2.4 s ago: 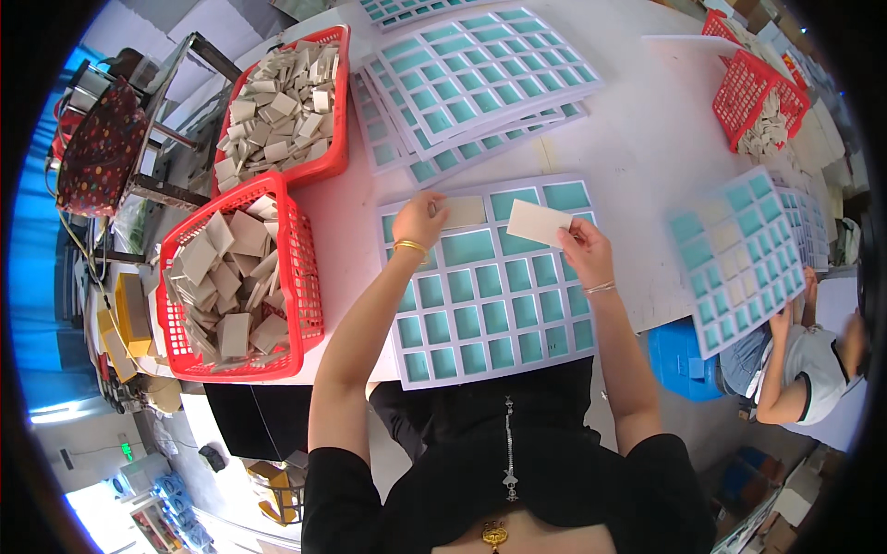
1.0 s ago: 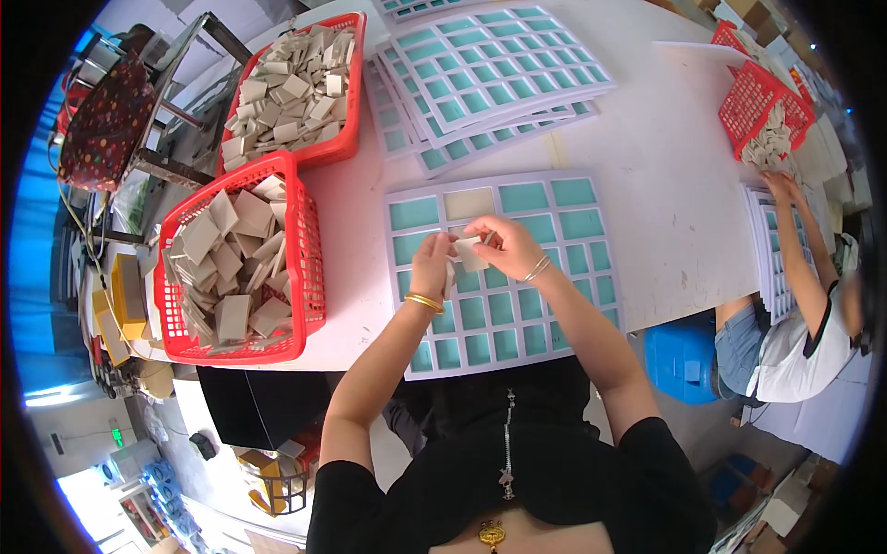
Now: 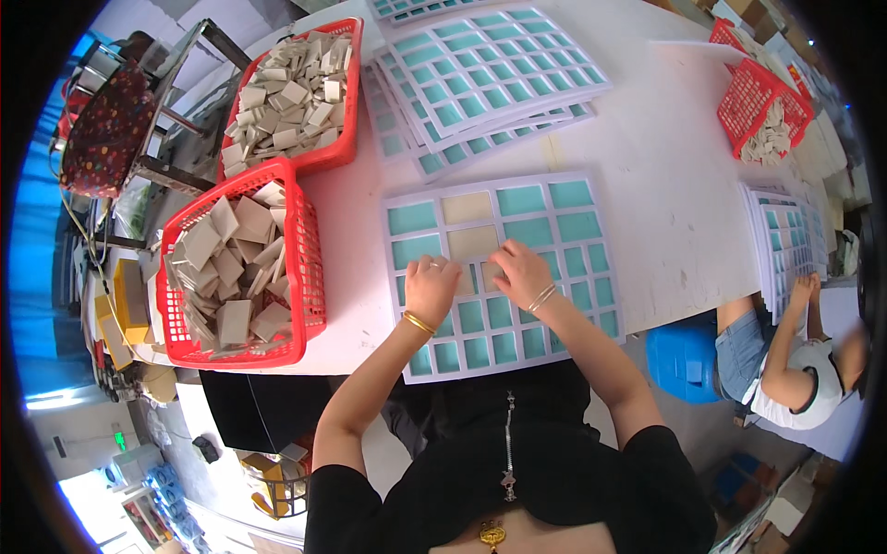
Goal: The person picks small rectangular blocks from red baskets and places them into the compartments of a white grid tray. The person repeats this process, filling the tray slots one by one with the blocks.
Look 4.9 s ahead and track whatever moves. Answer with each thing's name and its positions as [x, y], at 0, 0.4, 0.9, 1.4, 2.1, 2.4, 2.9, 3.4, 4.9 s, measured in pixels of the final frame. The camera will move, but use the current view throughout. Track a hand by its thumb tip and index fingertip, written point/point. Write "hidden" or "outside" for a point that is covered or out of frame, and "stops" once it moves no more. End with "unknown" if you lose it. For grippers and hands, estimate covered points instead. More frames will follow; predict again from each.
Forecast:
small beige block: hidden hidden hidden hidden [351, 94] [476, 273] [465, 305] [471, 316] [690, 303]
small beige block: hidden hidden hidden hidden [359, 79] [484, 237] [523, 285] [504, 321] [702, 301]
left hand: [454, 277]/[455, 273] [459, 288]/[460, 281] [452, 294]/[457, 289] [377, 123]/[377, 110] [349, 119]/[353, 101] [469, 282]/[488, 245] [460, 302]/[463, 284] [462, 309]/[462, 298] [405, 324]/[389, 303]
right hand: [497, 274]/[499, 268] [497, 280]/[497, 280] [498, 284]/[498, 280] [503, 288]/[501, 290] [498, 287]/[495, 280] [490, 262]/[481, 251] [527, 280]/[527, 268] [508, 304]/[499, 295] [609, 289]/[623, 278]

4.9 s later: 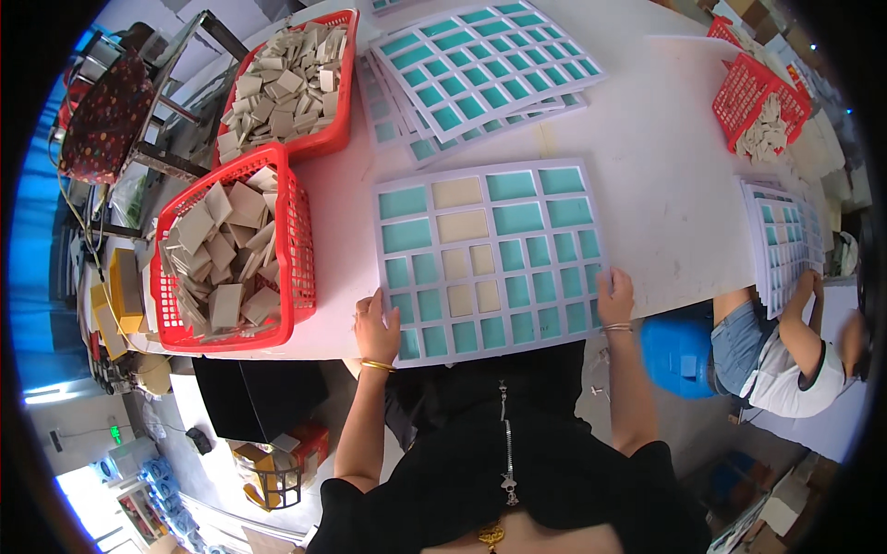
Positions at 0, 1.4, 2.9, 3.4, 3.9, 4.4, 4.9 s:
white grid tray with teal slots: [492, 260] [686, 263] [690, 257] stops
large beige rectangular block: hidden hidden [438, 190] [458, 182] [453, 185] stops
large beige rectangular block: hidden hidden [345, 244] [362, 232] [379, 220] [457, 217] [452, 217]
left hand: [394, 310]/[378, 289] [248, 249]/[243, 236] [357, 232]/[348, 204] [204, 265]/[189, 260] [415, 236]/[395, 199] [478, 234]/[471, 201] [438, 245]/[445, 235]
right hand: [600, 277]/[614, 266] [661, 219]/[679, 193] [463, 188]/[467, 173] [472, 183]/[474, 161] [468, 181]/[472, 171] [483, 176]/[476, 173] [472, 196]/[465, 191]

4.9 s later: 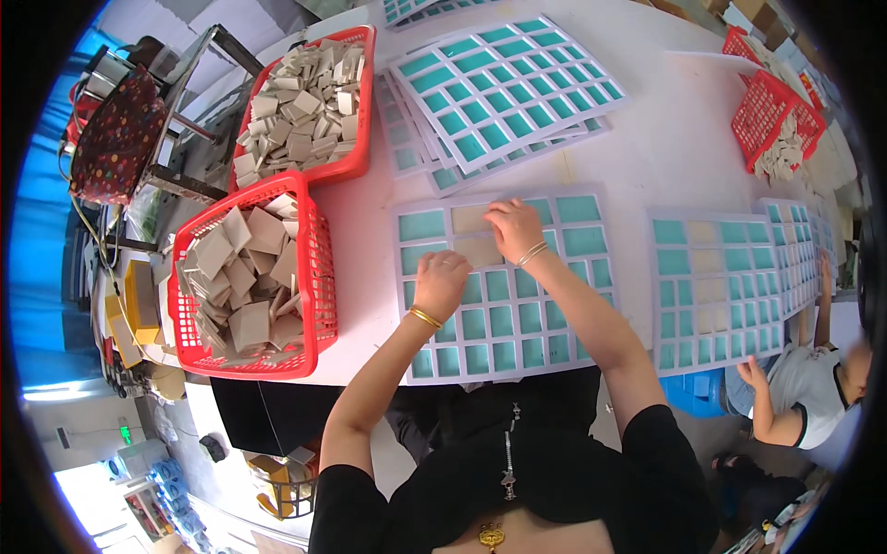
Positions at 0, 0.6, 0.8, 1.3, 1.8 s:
left hand: [461, 275]/[469, 266] [460, 280]/[466, 269] [467, 286]/[477, 273] [336, 151]/[338, 140] [333, 171]/[325, 140]
right hand: [496, 225]/[489, 220] [484, 236]/[478, 232] [485, 238]/[479, 233] [485, 240]/[482, 235] [484, 247]/[481, 238]

